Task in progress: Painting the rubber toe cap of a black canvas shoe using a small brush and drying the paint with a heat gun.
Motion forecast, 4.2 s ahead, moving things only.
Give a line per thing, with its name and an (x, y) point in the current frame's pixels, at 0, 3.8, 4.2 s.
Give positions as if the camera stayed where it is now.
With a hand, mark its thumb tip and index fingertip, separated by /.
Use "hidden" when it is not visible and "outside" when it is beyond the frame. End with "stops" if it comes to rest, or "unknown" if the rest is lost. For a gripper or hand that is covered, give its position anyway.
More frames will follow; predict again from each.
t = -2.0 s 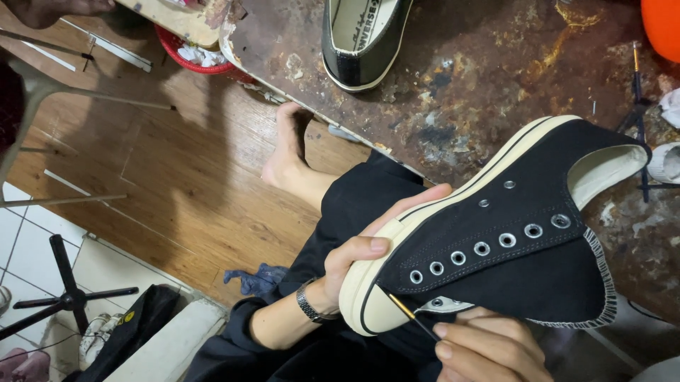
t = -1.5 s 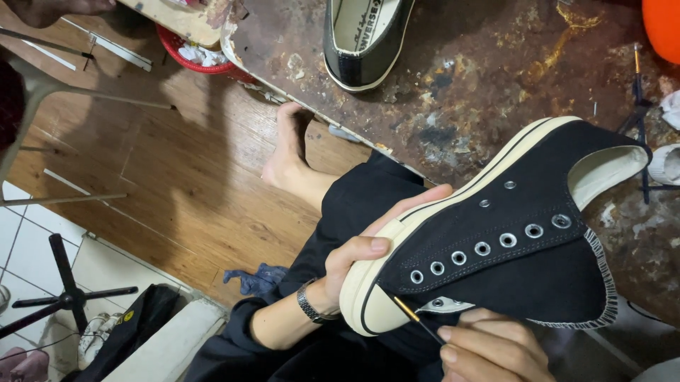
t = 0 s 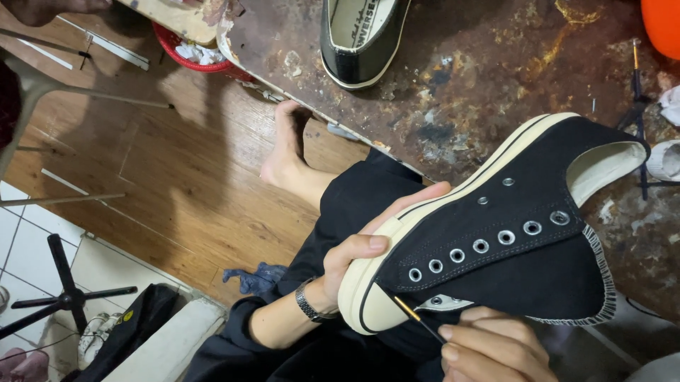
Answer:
black canvas sneaker with cream toe cap: (493, 226) (479, 233) (478, 233)
thin black paintbrush with gold ferrule: (436, 336) hidden (390, 309)
left hand: (386, 243)/(443, 189) (370, 215)/(435, 194) (369, 217)/(435, 193)

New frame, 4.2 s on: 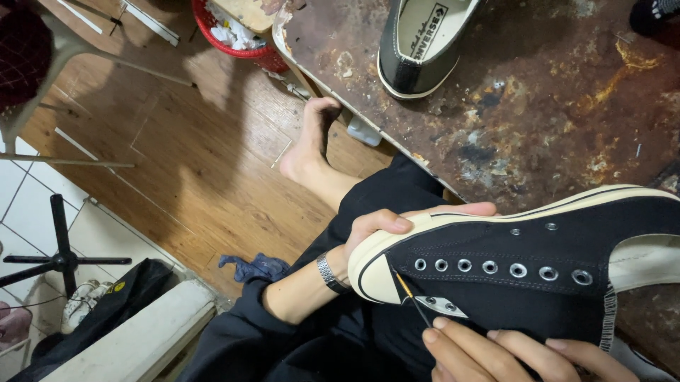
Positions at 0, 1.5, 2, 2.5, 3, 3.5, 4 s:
left hand: (408, 227)/(476, 213) (409, 225)/(475, 211) (310, 155)/(321, 112) (406, 218)/(430, 187) (406, 220)/(429, 190) (410, 226)/(472, 213) (411, 226)/(473, 213)

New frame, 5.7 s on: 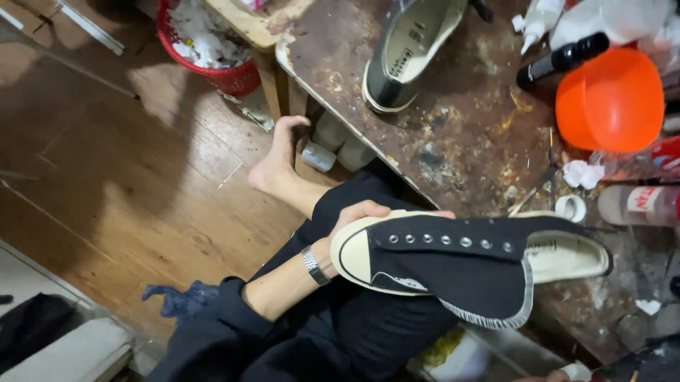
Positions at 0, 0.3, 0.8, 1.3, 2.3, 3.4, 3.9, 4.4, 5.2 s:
black canvas sneaker with cream toe cap: (467, 261) (468, 293) (461, 320) (419, 317) (462, 273) (472, 269) (448, 274) (438, 271) (433, 270)
thin black paintbrush with gold ferrule: hidden hidden (548, 332) (568, 333) (643, 335) (649, 321) (641, 309) (535, 294) (489, 277)
left hand: (393, 211)/(403, 225) (403, 236)/(422, 253) (408, 216)/(467, 263) (359, 219)/(444, 231) (436, 190)/(470, 221) (452, 196)/(475, 229) (430, 196)/(470, 228) stops

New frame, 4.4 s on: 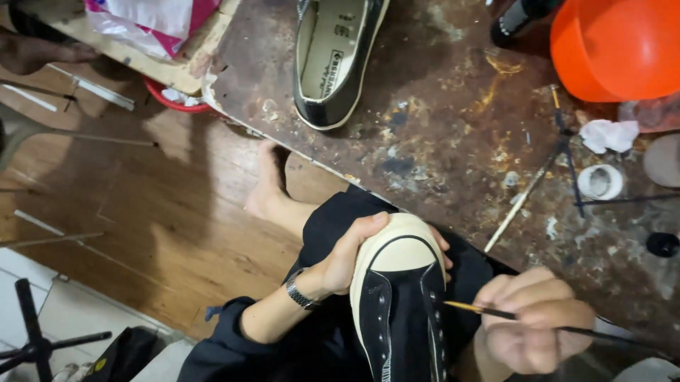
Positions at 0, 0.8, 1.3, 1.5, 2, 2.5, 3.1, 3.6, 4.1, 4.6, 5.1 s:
thin black paintbrush with gold ferrule: (542, 323) (460, 322) (455, 321) (456, 320) (452, 318) (452, 318) (450, 317) (463, 317) stops
right hand: (550, 338)/(534, 321) (465, 326)/(454, 317) (454, 325)/(449, 318) (455, 322)/(449, 316) (449, 319)/(442, 313) (447, 318)/(439, 311) (445, 320)/(435, 310) (461, 316)/(451, 308) (462, 320)/(451, 313) stops

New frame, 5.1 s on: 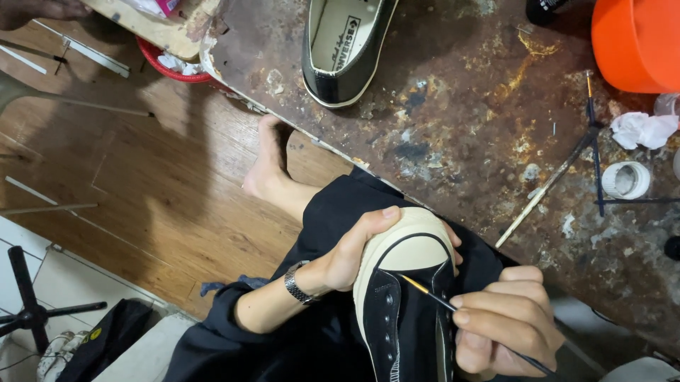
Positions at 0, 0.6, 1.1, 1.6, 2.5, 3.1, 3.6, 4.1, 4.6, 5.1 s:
thin black paintbrush with gold ferrule: (476, 322) (475, 320) (467, 320) (470, 320) (479, 320) (473, 318) (485, 324) (490, 327) stops
right hand: (473, 323)/(464, 312) (473, 317)/(460, 308) (462, 317)/(447, 307) (462, 318)/(450, 305) (469, 319)/(463, 303) (461, 317)/(453, 300) (474, 322)/(467, 305) (489, 325)/(476, 312) stops

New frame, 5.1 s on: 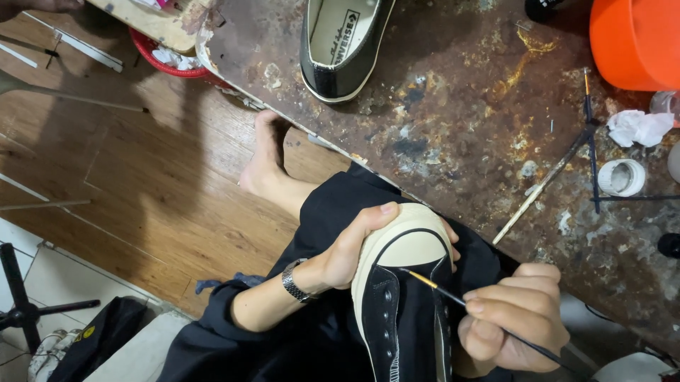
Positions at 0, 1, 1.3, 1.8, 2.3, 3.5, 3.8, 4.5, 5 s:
thin black paintbrush with gold ferrule: (489, 320) (479, 319) (478, 318) (471, 318) (491, 321) (492, 323) (492, 321) (492, 320) (497, 325)
right hand: (487, 319)/(473, 306) (472, 321)/(465, 301) (468, 317)/(460, 300) (461, 317)/(451, 298) (490, 319)/(476, 306) stops

